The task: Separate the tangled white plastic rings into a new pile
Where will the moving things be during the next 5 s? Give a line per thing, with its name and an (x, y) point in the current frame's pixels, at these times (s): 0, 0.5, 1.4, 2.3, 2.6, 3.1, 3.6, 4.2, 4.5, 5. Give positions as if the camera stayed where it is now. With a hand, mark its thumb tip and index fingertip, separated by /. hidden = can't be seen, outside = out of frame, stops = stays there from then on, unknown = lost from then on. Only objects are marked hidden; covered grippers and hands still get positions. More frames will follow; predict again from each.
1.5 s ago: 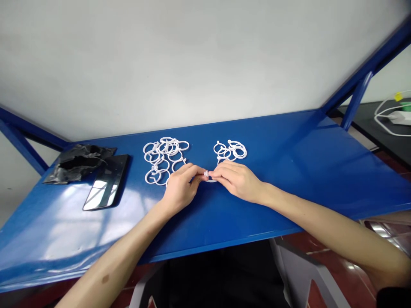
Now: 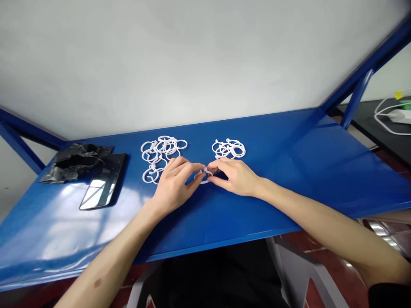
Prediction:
white plastic ring: (204, 176) (206, 174) (233, 148) hidden hidden hidden hidden hidden hidden hidden
white plastic ring: hidden (175, 165) (176, 166) (203, 171) (209, 171) (211, 174) (209, 175) (234, 147) hidden hidden
white plastic ring: hidden hidden (174, 183) (174, 183) (174, 183) (174, 183) (174, 183) (174, 183) (178, 180) (203, 176)
left hand: (201, 172)/(203, 169) (201, 170)/(202, 172) (174, 158)/(180, 156) (197, 165)/(195, 170) (205, 170)/(202, 166) (205, 171)/(207, 174) (202, 174)/(206, 177) (175, 171)/(183, 164) (178, 173)/(186, 168) (198, 168)/(199, 166)
right hand: (208, 178)/(207, 171) (211, 173)/(205, 172) (228, 145)/(225, 145) (208, 177)/(207, 166) (213, 168)/(209, 167) (215, 170)/(206, 171) (211, 175)/(206, 173) (233, 143)/(228, 142) (232, 145)/(224, 142) (208, 173)/(208, 167)

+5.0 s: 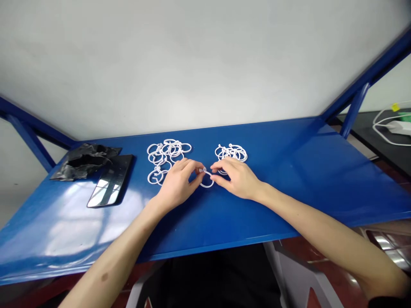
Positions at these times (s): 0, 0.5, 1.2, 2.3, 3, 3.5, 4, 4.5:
white plastic ring: (206, 179) (212, 175) (210, 173) (207, 180) (210, 183) (229, 157) hidden hidden
white plastic ring: (186, 148) (186, 148) (186, 148) (186, 148) (186, 148) (185, 149) (186, 156) (191, 156)
small pile of white plastic rings: (231, 154) (231, 154) (231, 154) (231, 154) (231, 154) (231, 154) (228, 159) (225, 162)
left hand: (201, 171)/(202, 170) (206, 174)/(206, 172) (203, 172)/(207, 172) (208, 182)/(206, 184) (206, 178)/(215, 175) (198, 164)/(194, 148) (189, 161)/(192, 159) (194, 161)/(196, 159)
right hand: (211, 176)/(211, 171) (215, 172)/(213, 171) (211, 181)/(209, 178) (212, 182)/(208, 181) (214, 183)/(211, 188) (222, 154)/(221, 157) (221, 157)/(220, 143) (217, 164)/(225, 144)

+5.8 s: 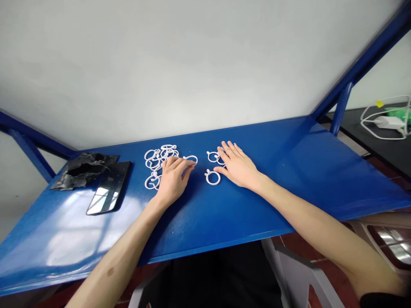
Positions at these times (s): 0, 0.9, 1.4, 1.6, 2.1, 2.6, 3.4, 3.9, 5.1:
white plastic ring: (191, 161) (201, 163) (208, 166) (205, 175) (203, 178) (233, 153) hidden hidden hidden
white plastic ring: hidden hidden (172, 163) (172, 163) (172, 163) (172, 164) (201, 172) (207, 177) (231, 161)
left hand: (193, 166)/(195, 165) (196, 173)/(207, 174) (199, 169)/(201, 163) (201, 171)/(204, 170) (195, 173)/(202, 164) (183, 167)/(178, 164) (208, 181)/(207, 184) (205, 173)/(205, 173) (165, 176)/(172, 171)
right hand: (213, 168)/(217, 148) (213, 165)/(208, 151) (215, 165)/(210, 159) (210, 173)/(206, 173) (207, 179)/(203, 180) (229, 148)/(229, 148) (208, 173)/(208, 169) (211, 174)/(210, 176) (226, 162)/(225, 163)

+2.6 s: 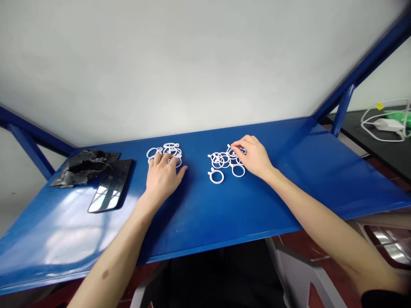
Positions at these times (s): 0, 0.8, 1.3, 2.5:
white plastic ring: (175, 163) (204, 171) (211, 176) (234, 161)
left hand: (185, 165)/(180, 163) (212, 180)/(211, 183) (208, 171)/(209, 172) (168, 175)/(174, 169)
right hand: (232, 147)/(232, 148) (212, 172)/(212, 168) (215, 173)/(214, 175) (230, 161)/(228, 163)

